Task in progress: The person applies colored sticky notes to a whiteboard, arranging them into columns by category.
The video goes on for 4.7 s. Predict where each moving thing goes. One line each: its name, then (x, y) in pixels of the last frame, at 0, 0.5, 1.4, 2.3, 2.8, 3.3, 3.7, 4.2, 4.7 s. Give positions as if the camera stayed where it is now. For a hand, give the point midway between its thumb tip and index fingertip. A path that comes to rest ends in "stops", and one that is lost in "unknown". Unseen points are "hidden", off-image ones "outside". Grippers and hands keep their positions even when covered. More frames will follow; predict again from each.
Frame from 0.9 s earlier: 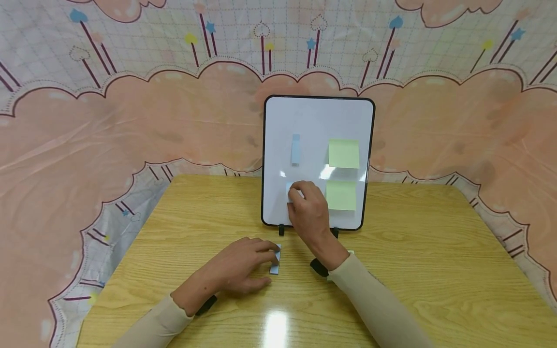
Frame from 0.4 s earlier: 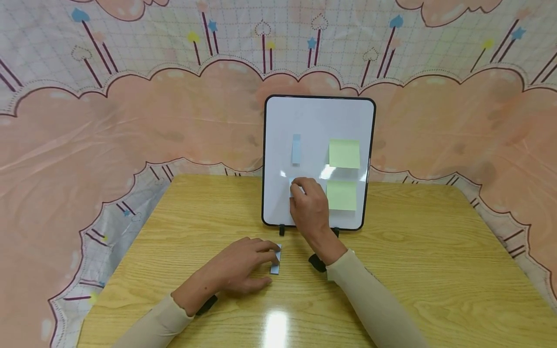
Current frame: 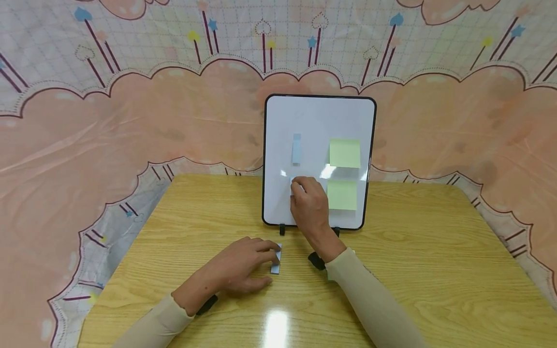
left hand: (269, 273) (271, 272) (270, 274) (269, 270) (271, 260) (271, 239) (275, 224) (283, 207) (287, 196)
right hand: (289, 188) (290, 188) (288, 191) (286, 198) (287, 200) (288, 204) stops

